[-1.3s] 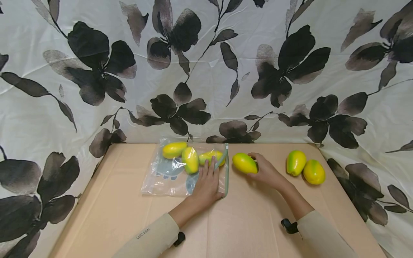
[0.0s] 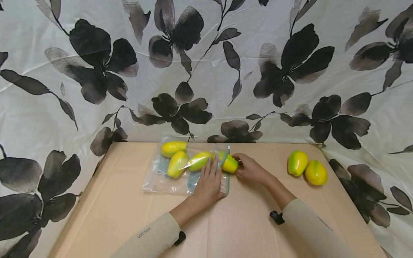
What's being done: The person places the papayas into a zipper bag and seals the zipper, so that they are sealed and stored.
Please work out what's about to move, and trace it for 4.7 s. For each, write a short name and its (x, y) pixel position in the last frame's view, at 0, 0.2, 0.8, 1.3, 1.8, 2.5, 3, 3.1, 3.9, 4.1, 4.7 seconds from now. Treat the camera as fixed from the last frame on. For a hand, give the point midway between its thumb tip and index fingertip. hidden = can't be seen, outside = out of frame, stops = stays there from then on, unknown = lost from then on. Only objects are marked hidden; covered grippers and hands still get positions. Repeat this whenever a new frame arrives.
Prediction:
yellow-green papaya: (227, 163) (222, 160) (215, 153) (214, 157) stops
yellow-green papaya: (297, 163) (297, 163) (297, 163) (297, 163) (297, 163) (297, 163) (295, 162) (294, 162) (289, 160) (286, 160) (268, 162)
right hand: (234, 164) (230, 163) (227, 161) (234, 162) (257, 156) (291, 155) (290, 161) (289, 162) (286, 160) (283, 160) (265, 163)

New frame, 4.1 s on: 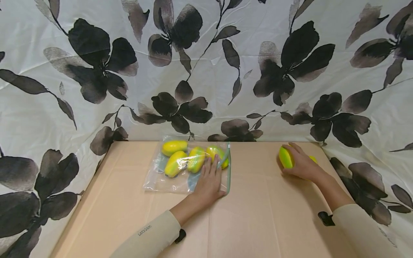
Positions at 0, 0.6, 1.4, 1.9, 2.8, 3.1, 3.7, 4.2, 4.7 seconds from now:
yellow-green papaya: (286, 158) (268, 161) (241, 172) (234, 174) (225, 171) (222, 172) stops
right hand: (283, 158) (266, 161) (242, 173) (236, 176) (229, 173) (225, 173) (222, 176) (240, 169) (279, 159)

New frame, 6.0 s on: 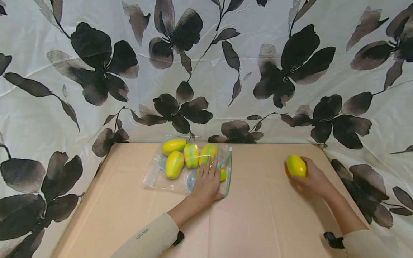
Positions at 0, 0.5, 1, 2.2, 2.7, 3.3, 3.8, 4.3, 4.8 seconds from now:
yellow-green papaya: (296, 166) (271, 166) (248, 168) (231, 164) (226, 162) (222, 158) (218, 156) (215, 154) (215, 154)
right hand: (297, 167) (272, 168) (250, 170) (235, 166) (232, 163) (228, 161) (227, 160) (227, 157) (229, 154)

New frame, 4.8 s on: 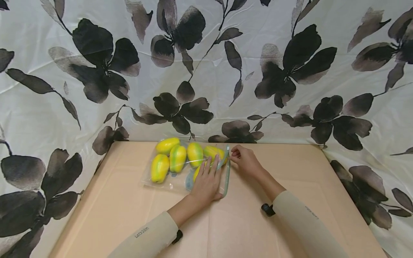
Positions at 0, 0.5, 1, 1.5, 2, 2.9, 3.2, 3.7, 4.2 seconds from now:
left hand: (221, 181) (221, 180) (221, 181) (221, 180) (226, 180) (215, 142) (218, 137) (223, 138) (224, 141)
right hand: (230, 155) (230, 148) (227, 150) (227, 149) (228, 150) (227, 150) (227, 149) (226, 147) (225, 145)

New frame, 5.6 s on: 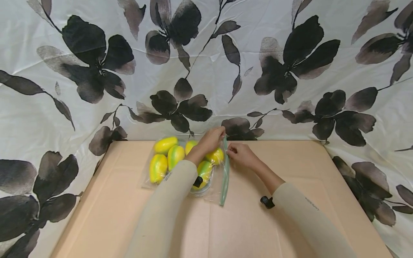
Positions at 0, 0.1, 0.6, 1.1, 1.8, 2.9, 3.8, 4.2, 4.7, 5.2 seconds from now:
clear plastic zipper bag: (186, 166) (186, 167) (187, 166) (189, 167) (190, 168) (192, 168) stops
yellow-green papaya: (191, 148) (191, 148) (191, 148) (191, 148) (191, 148) (191, 148) (191, 148) (191, 148) (194, 151) (197, 155)
yellow-green papaya: (158, 168) (158, 168) (158, 168) (158, 168) (158, 168) (158, 168) (158, 168) (158, 168) (158, 168) (165, 183)
yellow-green papaya: (176, 156) (176, 156) (176, 156) (176, 156) (176, 156) (176, 156) (176, 156) (176, 156) (176, 156) (181, 165)
left hand: (222, 137) (222, 137) (221, 135) (222, 135) (221, 134) (219, 131) (219, 138) (217, 143) (203, 149) (171, 151)
right hand: (226, 154) (226, 155) (226, 163) (230, 172) (231, 184) (236, 200) (233, 188) (230, 162) stops

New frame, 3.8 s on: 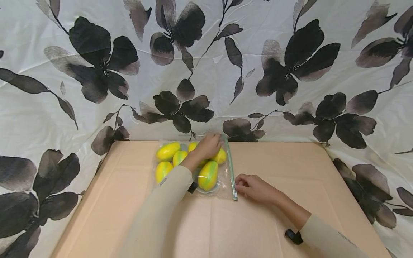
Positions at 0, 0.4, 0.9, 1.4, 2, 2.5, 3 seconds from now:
clear plastic zipper bag: (194, 168) (194, 169) (194, 168) (196, 169) (210, 170) (223, 168) (230, 163)
yellow-green papaya: (194, 148) (194, 148) (197, 151) (200, 154) (215, 156) (227, 155) (233, 151)
yellow-green papaya: (208, 176) (208, 176) (208, 176) (210, 177) (226, 179) (238, 178) (244, 172)
yellow-green papaya: (218, 156) (218, 156) (218, 156) (217, 155) (234, 156) (245, 155) (252, 151)
yellow-green papaya: (168, 151) (168, 151) (168, 151) (174, 151) (186, 153) (198, 152) (207, 147)
yellow-green papaya: (164, 172) (164, 172) (164, 172) (168, 182) (184, 179) (197, 177) (205, 171)
yellow-green papaya: (180, 158) (180, 158) (180, 158) (184, 165) (199, 166) (211, 165) (219, 161)
left hand: (221, 139) (219, 144) (205, 149) (173, 151) (176, 157) (189, 157) (198, 151)
right hand: (234, 188) (232, 163) (226, 161) (229, 162) (245, 163) (256, 161) (264, 155)

